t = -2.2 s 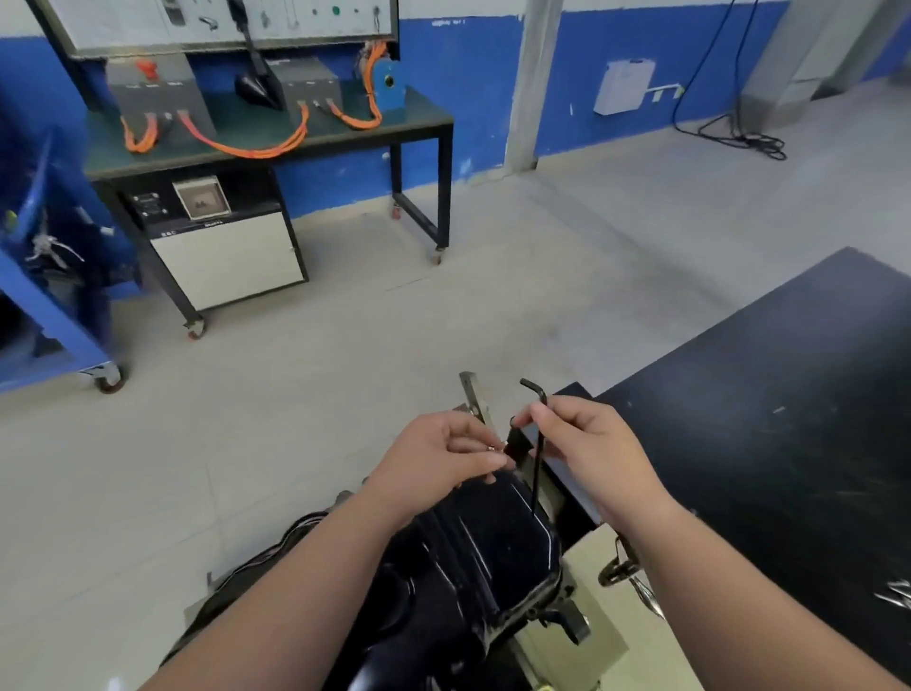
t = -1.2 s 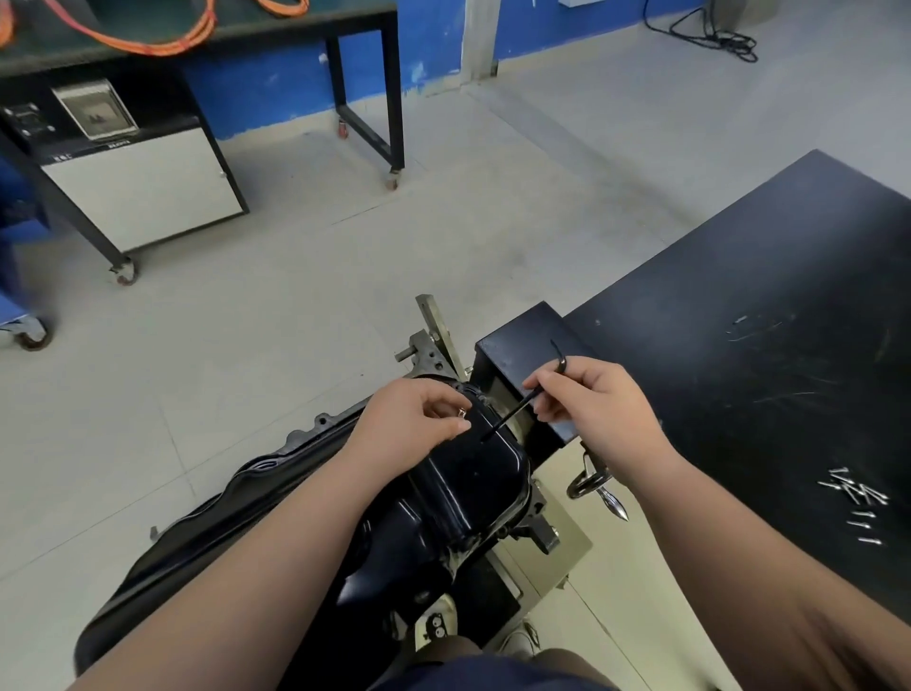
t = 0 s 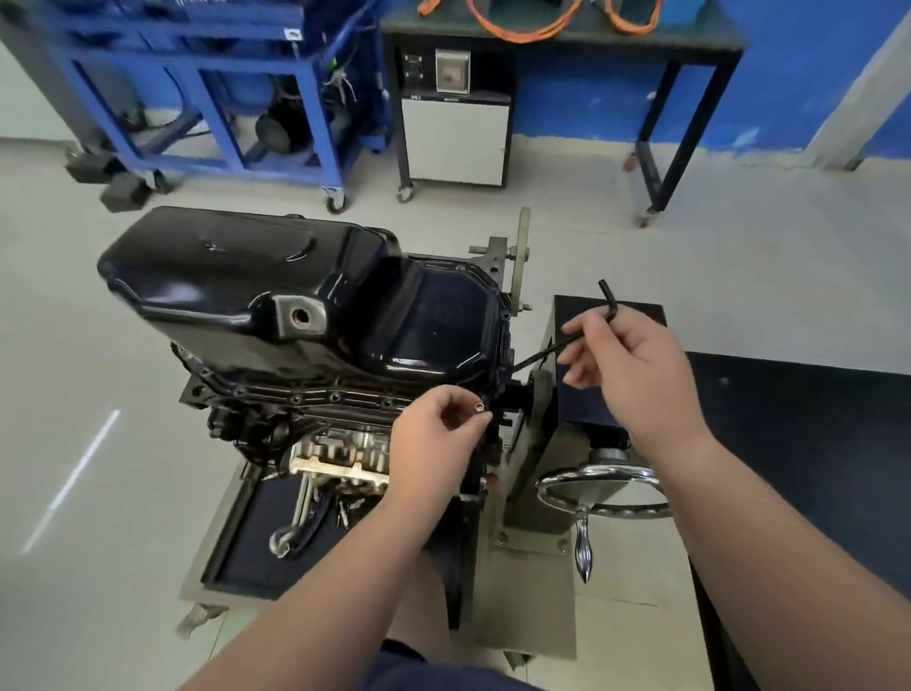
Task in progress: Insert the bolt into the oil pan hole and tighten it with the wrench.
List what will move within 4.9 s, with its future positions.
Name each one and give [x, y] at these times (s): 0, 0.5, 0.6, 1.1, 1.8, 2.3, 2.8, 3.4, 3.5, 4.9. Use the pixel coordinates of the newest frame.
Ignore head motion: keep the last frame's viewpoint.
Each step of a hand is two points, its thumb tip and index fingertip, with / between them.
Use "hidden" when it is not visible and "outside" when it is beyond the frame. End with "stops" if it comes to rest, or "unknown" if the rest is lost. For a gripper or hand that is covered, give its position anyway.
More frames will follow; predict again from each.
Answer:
black L-shaped hex key: [565, 342] [538, 362] [533, 363] [515, 355] [504, 356] [495, 352] [491, 347] [490, 346] [483, 349] [495, 351]
left hand: [489, 412]/[486, 413] [485, 391]/[480, 386] [484, 393]/[479, 385] [483, 390]/[478, 381] [486, 388]/[480, 384] [483, 389]/[481, 388] [481, 382]/[479, 384] [479, 387]/[473, 387] [477, 385]/[473, 390] [480, 379]/[482, 380]
right hand: [589, 312]/[561, 330] [546, 343]/[526, 357] [541, 345]/[522, 359] [514, 349]/[502, 363] [503, 352]/[494, 365] [486, 351]/[471, 352] [478, 353]/[465, 351] [472, 362]/[479, 356] [478, 361]/[464, 347] [488, 360]/[468, 348]

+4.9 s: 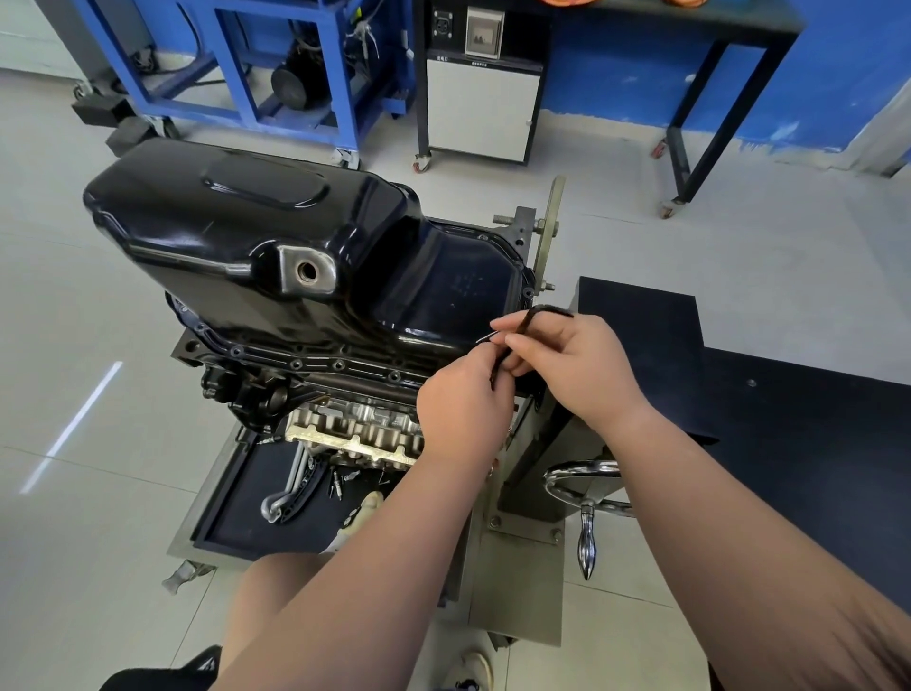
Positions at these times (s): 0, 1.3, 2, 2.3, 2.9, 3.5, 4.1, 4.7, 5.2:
black L-shaped hex key: [520, 329] [513, 328] [508, 327] [509, 324] [513, 329] [504, 335] [519, 334] [505, 340] [494, 340]
right hand: [510, 338]/[490, 323] [484, 339]/[486, 332] [496, 340]/[480, 333] [491, 345]/[490, 343] [501, 346]/[485, 336] [489, 344]/[487, 340] [484, 345]/[497, 342] [488, 347]/[485, 331] [489, 351]/[482, 332]

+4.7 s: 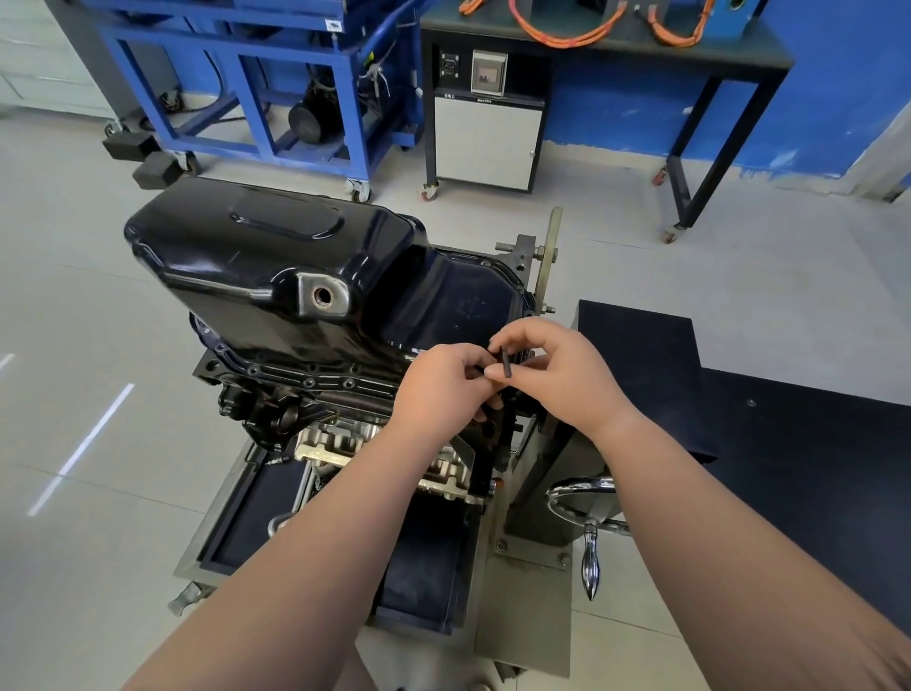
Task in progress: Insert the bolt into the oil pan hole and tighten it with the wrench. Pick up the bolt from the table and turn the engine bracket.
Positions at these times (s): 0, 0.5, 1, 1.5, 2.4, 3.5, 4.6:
black L-shaped hex key: [505, 359] [495, 359] [503, 344] [505, 361] [505, 351] hidden outside
left hand: [496, 374]/[507, 378] [496, 373]/[508, 381] [494, 373]/[510, 377] [497, 373]/[507, 378] [500, 371]/[508, 383] [424, 388]/[431, 394] outside
right hand: [490, 366]/[486, 350] [490, 369]/[484, 351] [491, 366]/[487, 349] [494, 363]/[497, 361] [480, 370]/[494, 364] [470, 300]/[526, 338] outside

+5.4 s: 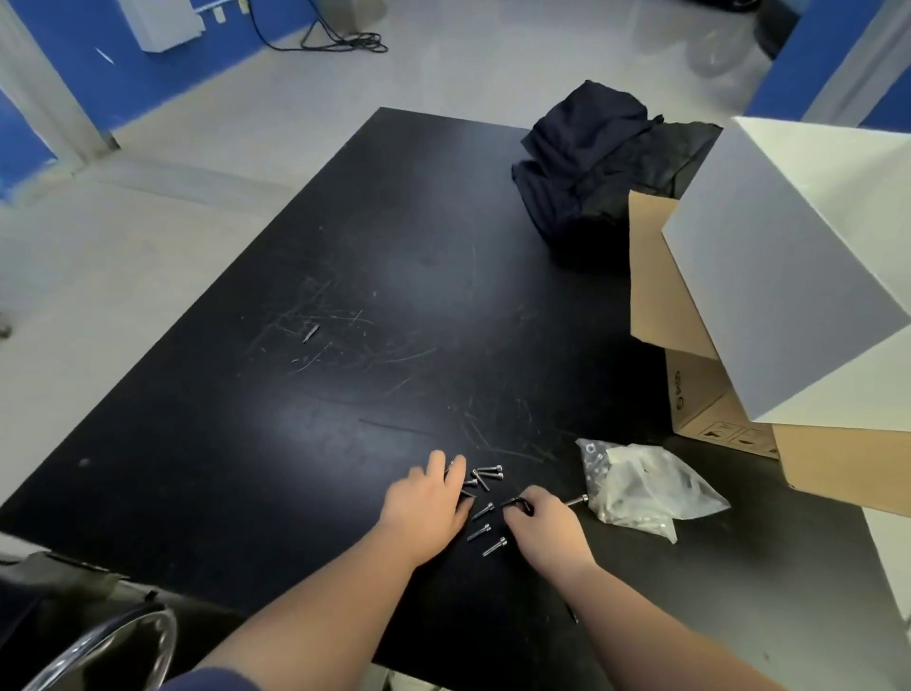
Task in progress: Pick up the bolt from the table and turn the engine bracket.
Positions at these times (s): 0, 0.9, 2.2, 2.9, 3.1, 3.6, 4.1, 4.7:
black L-shaped hex key: [535, 536] [536, 533] [436, 438] outside hidden hidden hidden hidden
handful of silver bolts: [464, 487] hidden [379, 502] hidden hidden hidden hidden hidden
chrome handwheel with crank: [102, 658] [102, 658] [102, 658] [102, 658] [102, 658] [102, 658] [102, 658] [123, 625]
left hand: [470, 496]/[453, 456] [436, 496]/[446, 472] [414, 469]/[418, 477] outside unknown
right hand: [509, 505]/[508, 516] [508, 504]/[508, 512] [408, 422]/[399, 455] unknown

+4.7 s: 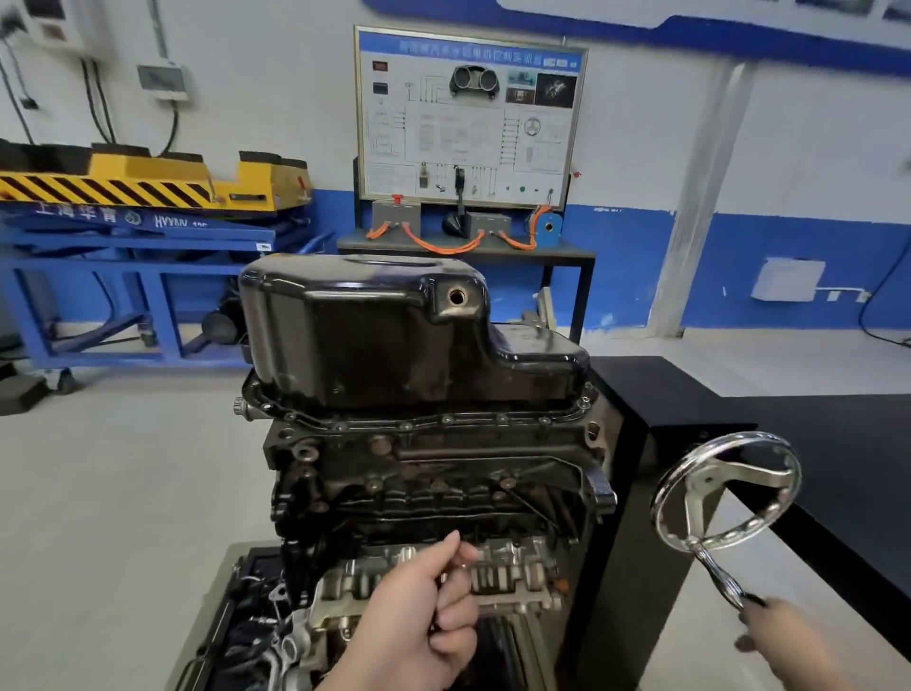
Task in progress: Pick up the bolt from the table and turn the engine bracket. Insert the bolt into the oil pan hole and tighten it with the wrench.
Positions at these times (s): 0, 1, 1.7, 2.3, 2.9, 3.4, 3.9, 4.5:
black L-shaped hex key: hidden hidden [778, 633] [723, 619] [694, 635] [762, 560] [819, 498] [650, 287]
handful of silver bolts: [440, 584] [418, 579] hidden hidden [267, 615] [320, 593] hidden hidden
engine with black oil pan: [420, 406] hidden [415, 432] [408, 438] [413, 437] [407, 446] [375, 462] [421, 460]
left hand: [456, 530]/[470, 558] [434, 529]/[446, 550] [414, 555]/[434, 558] [335, 535]/[352, 545] [315, 581]/[327, 576] [358, 573]/[373, 584] [492, 642]/[514, 639] [423, 180]/[430, 193]

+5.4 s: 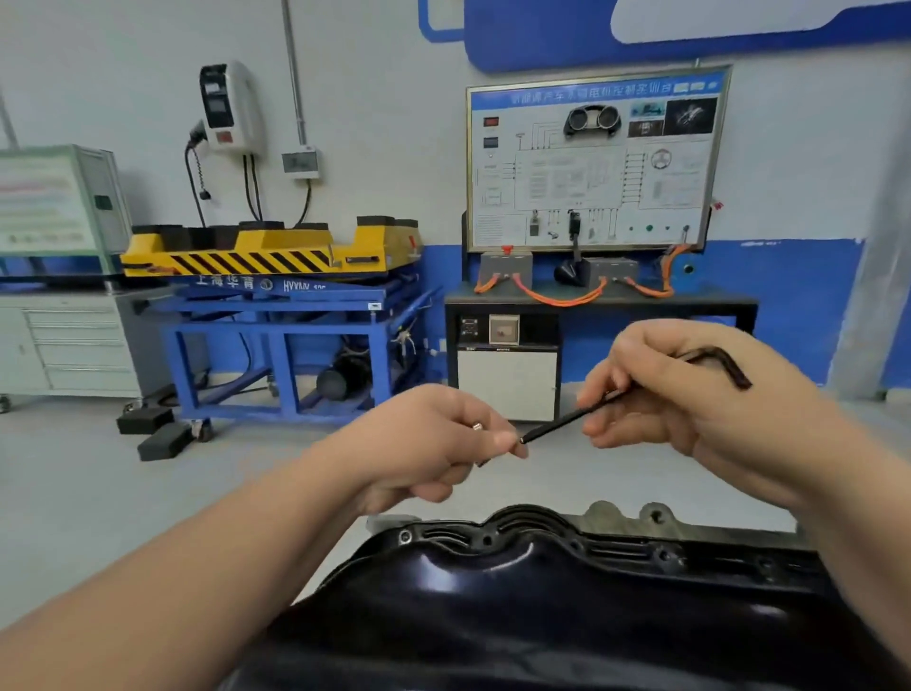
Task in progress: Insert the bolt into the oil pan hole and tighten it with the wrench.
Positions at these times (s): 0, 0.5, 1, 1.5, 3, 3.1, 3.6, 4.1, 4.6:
black L-shaped hex key: [619, 395] [532, 411] [498, 430] [489, 453] [488, 458] [488, 460] [493, 472] [499, 457] [498, 462]
silver socket bolt: hidden [471, 507] [475, 515] [478, 523] hidden hidden [476, 524] [468, 541] [478, 551]
left hand: [509, 440]/[518, 458] [482, 526]/[478, 514] [498, 529]/[486, 519] [489, 540]/[467, 532] [493, 546]/[488, 546] [494, 545]/[492, 547] [491, 539]/[482, 543] [465, 477]/[474, 516] [489, 545]/[482, 550]
right hand: [597, 345]/[613, 399] [525, 402]/[514, 402] [480, 438]/[471, 452] [476, 457]/[459, 478] [472, 488]/[470, 497] [472, 490]/[472, 493] [486, 489]/[472, 504] [466, 492]/[469, 500] [475, 488]/[460, 507]

